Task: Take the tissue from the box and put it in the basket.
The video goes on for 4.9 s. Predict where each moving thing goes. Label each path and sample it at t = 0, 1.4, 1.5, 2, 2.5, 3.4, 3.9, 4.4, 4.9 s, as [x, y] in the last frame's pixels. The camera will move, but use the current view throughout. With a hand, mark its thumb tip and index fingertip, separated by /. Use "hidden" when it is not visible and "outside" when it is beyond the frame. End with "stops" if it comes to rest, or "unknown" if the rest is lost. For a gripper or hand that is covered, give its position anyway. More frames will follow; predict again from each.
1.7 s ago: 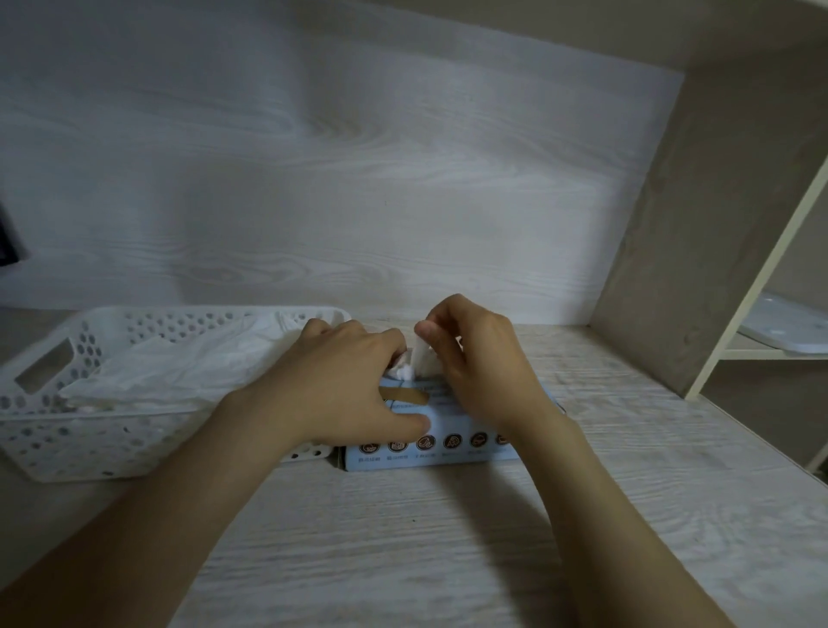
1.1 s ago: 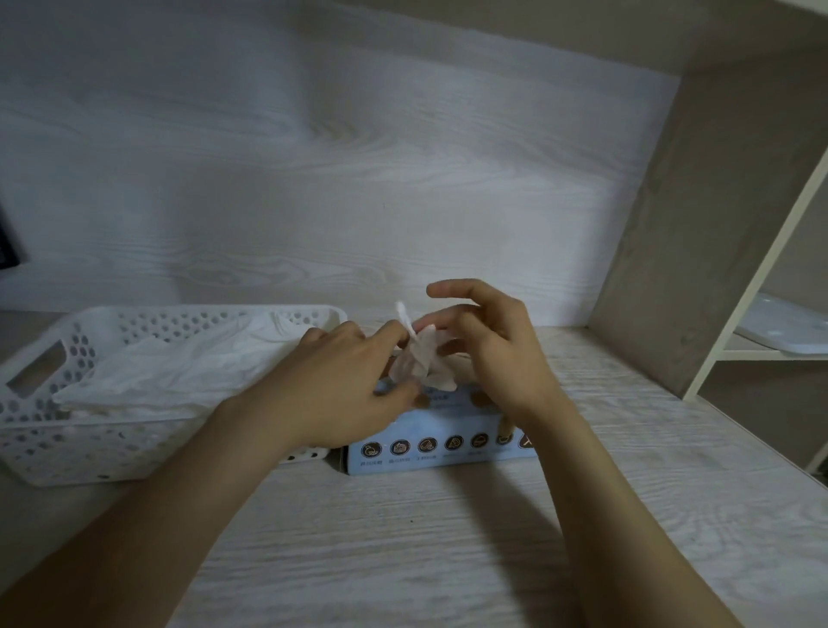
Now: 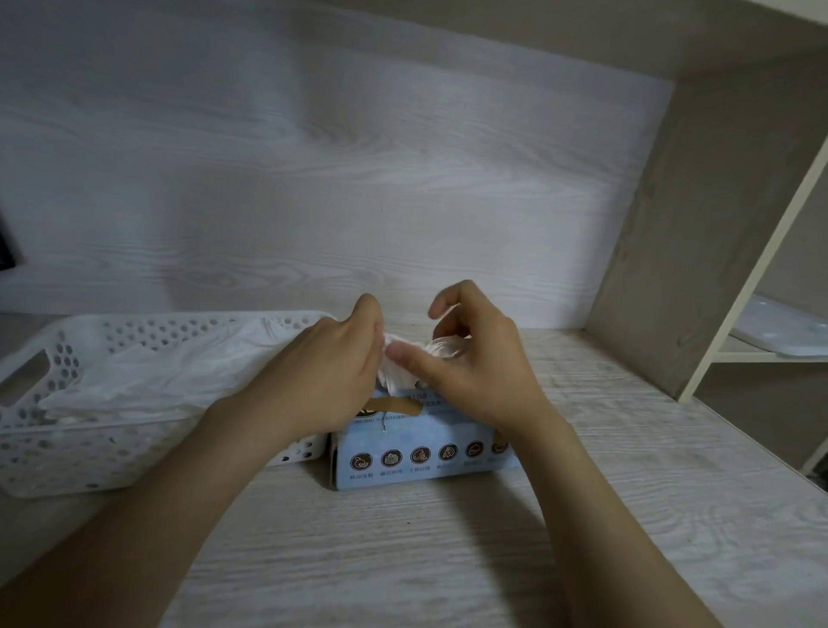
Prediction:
white disposable glove: [411, 361] [431, 327] [424, 329] [363, 342] [249, 321] [191, 348] [176, 353] [179, 380] [147, 365]
left hand: [381, 331]/[372, 343] [421, 343]/[406, 313] [410, 328]/[406, 306] [343, 314]/[339, 300] [261, 280]/[252, 299] [145, 282]/[156, 293] [144, 317]/[173, 316] [221, 369]/[206, 370] [269, 308]/[277, 321]
right hand: [398, 347]/[432, 326] [474, 271]/[461, 263] [466, 289]/[451, 259] [393, 312]/[391, 276] [322, 284]/[305, 293] [297, 304]/[285, 312] [219, 307]/[234, 312] [214, 407]/[218, 378] [351, 321]/[325, 328]

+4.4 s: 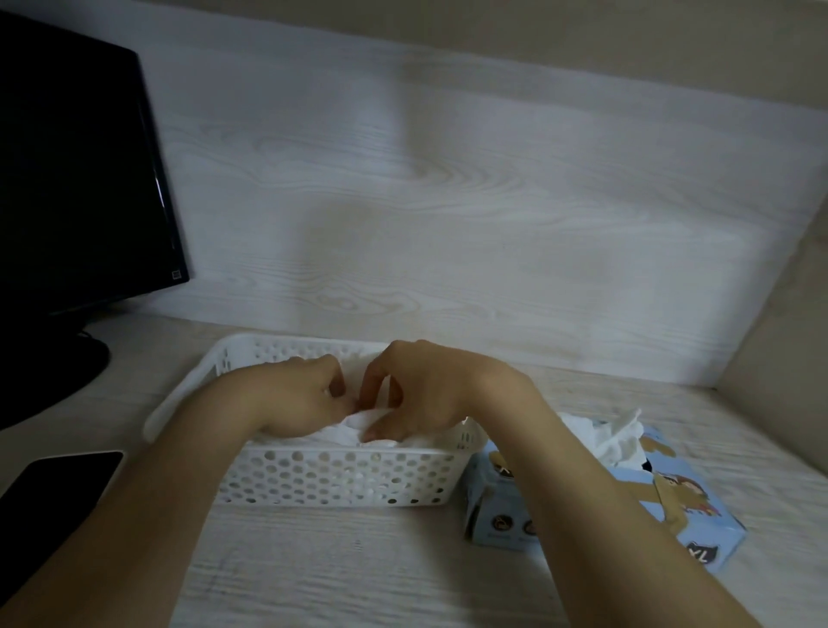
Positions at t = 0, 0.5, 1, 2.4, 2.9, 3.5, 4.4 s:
white disposable glove: [362, 420] [383, 421] stops
white disposable glove: [605, 440] [605, 440] [550, 430] [624, 414] [570, 428] [590, 384] [536, 413]
left hand: [363, 398]/[345, 396] [429, 353]/[434, 365] [505, 438]/[490, 432] [533, 455]/[512, 440] [537, 452]/[541, 374] [515, 393]/[511, 410] [475, 373]/[501, 335]
right hand: [362, 438]/[361, 407] [499, 370]/[471, 374] [533, 439]/[529, 411] [747, 320]/[705, 327] [574, 400]/[561, 397] [610, 327]/[601, 311] [544, 347]/[532, 372]

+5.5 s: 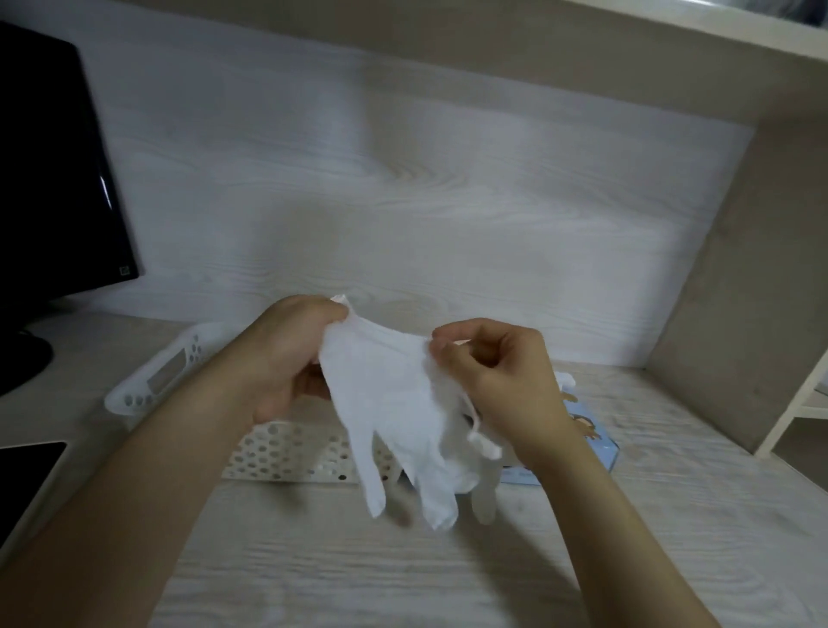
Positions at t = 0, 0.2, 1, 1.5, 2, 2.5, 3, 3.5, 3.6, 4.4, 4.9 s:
white disposable glove: [401, 401] [371, 395] [323, 362] [327, 381] [333, 389] [277, 384] [277, 384] [277, 384] [277, 384] [277, 384] hidden
white disposable glove: [564, 385] [564, 385] [564, 385] [564, 385] [564, 385] [564, 385] [483, 433] [522, 350] [515, 355] [472, 429] [448, 424]
left hand: [348, 309]/[357, 329] [311, 305]/[301, 333] [243, 316]/[246, 297] [319, 351]/[330, 348] [334, 395]/[345, 362] [391, 344]/[410, 354] [450, 419]/[444, 412] [467, 397]/[457, 342] [465, 368]/[447, 321] [443, 338]/[445, 348] [369, 304]/[360, 345]
right hand: [445, 347]/[440, 346] [432, 349]/[424, 334] [372, 316]/[383, 316] [354, 371]/[353, 348] [368, 372]/[356, 374] [474, 372]/[439, 344] [469, 396]/[461, 386] [549, 317]/[528, 318] [530, 319]/[506, 325] [461, 395]/[444, 355] [469, 374]/[450, 358]

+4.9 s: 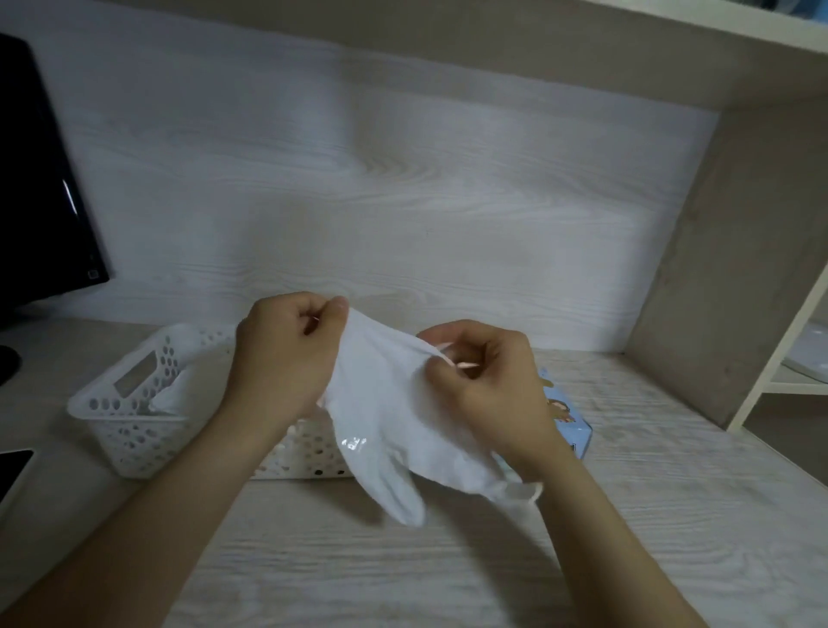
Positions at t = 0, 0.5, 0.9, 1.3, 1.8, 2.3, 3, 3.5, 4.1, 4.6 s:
white disposable glove: [401, 408] [342, 386] [274, 360] [252, 360] [253, 374] [265, 380] stops
white disposable glove: [507, 382] [507, 382] [507, 382] [507, 382] [507, 382] [507, 382] [452, 377] [459, 375] [475, 366] [446, 373]
left hand: [339, 297]/[332, 338] [284, 294]/[273, 332] [214, 283]/[208, 317] [192, 289]/[163, 303] [295, 371]/[282, 358] [302, 346]/[306, 330] [433, 425]/[422, 402] [441, 430]/[444, 400] [459, 414]/[443, 409] [409, 341]/[406, 360]
right hand: [441, 363]/[421, 348] [427, 339]/[424, 312] [376, 310]/[360, 295] [347, 306]/[338, 300] [337, 389]/[329, 346] [346, 381]/[329, 353] [449, 377]/[446, 361] [474, 344]/[464, 342] [517, 310]/[511, 310] [492, 313]/[480, 322]

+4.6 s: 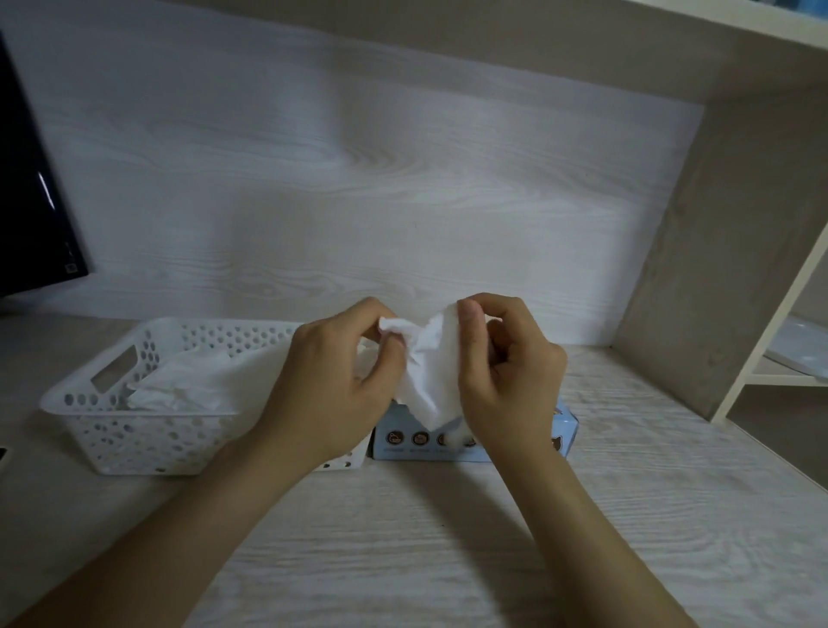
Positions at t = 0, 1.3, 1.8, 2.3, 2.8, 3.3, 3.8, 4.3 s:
white disposable glove: [430, 365] [338, 380] [308, 365] [286, 363] [289, 377] [295, 382] [239, 368] [239, 368]
white disposable glove: hidden [502, 374] [502, 374] [502, 374] [502, 374] [502, 374] [502, 374] [435, 374]
left hand: [392, 334]/[389, 352] [275, 267]/[278, 307] [232, 277]/[225, 316] [183, 321]/[210, 316] [248, 339]/[283, 338] [290, 375]/[290, 357] [383, 360]/[378, 374] [400, 378]/[386, 393]
right hand: [476, 305]/[465, 314] [402, 351]/[394, 358] [364, 305]/[367, 314] [315, 299]/[322, 309] [312, 357]/[296, 326] [309, 398]/[302, 362] [420, 342]/[408, 334] [445, 354]/[438, 360]

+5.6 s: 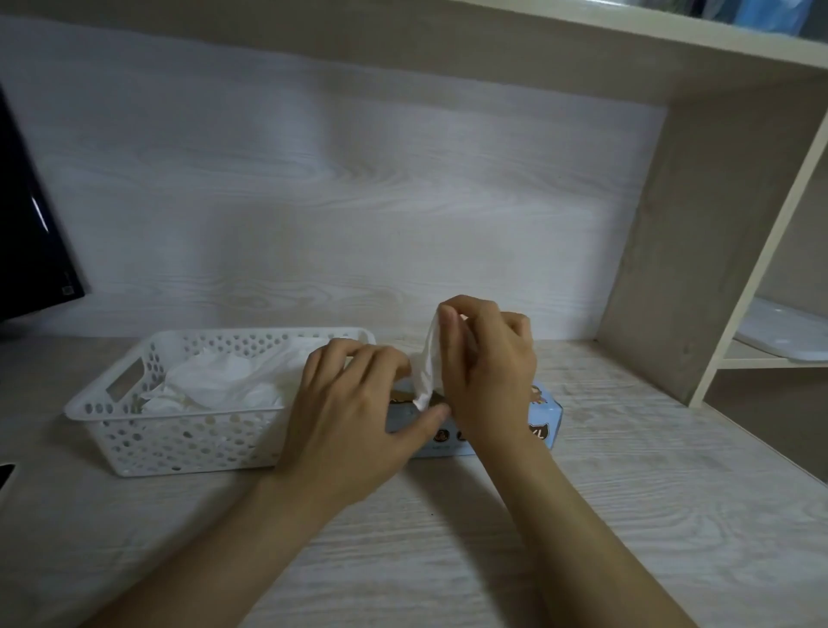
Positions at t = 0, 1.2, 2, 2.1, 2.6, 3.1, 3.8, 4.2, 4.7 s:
white disposable glove: [428, 365] [377, 408] [345, 384] [333, 374] [269, 362] [258, 378] [278, 374] [223, 378] [223, 378]
left hand: [436, 398]/[401, 382] [320, 332]/[324, 327] [280, 294]/[274, 297] [271, 288]/[265, 294] [190, 303]/[183, 312] [183, 333]/[167, 318] [268, 356]/[256, 344] [361, 366]/[359, 376] [410, 407]/[391, 408]
right hand: [453, 311]/[451, 310] [378, 384]/[371, 368] [371, 357]/[381, 366] [367, 348]/[373, 354] [284, 325]/[314, 317] [283, 331]/[304, 314] [295, 394]/[296, 353] [391, 354]/[379, 345] [436, 358]/[429, 363]

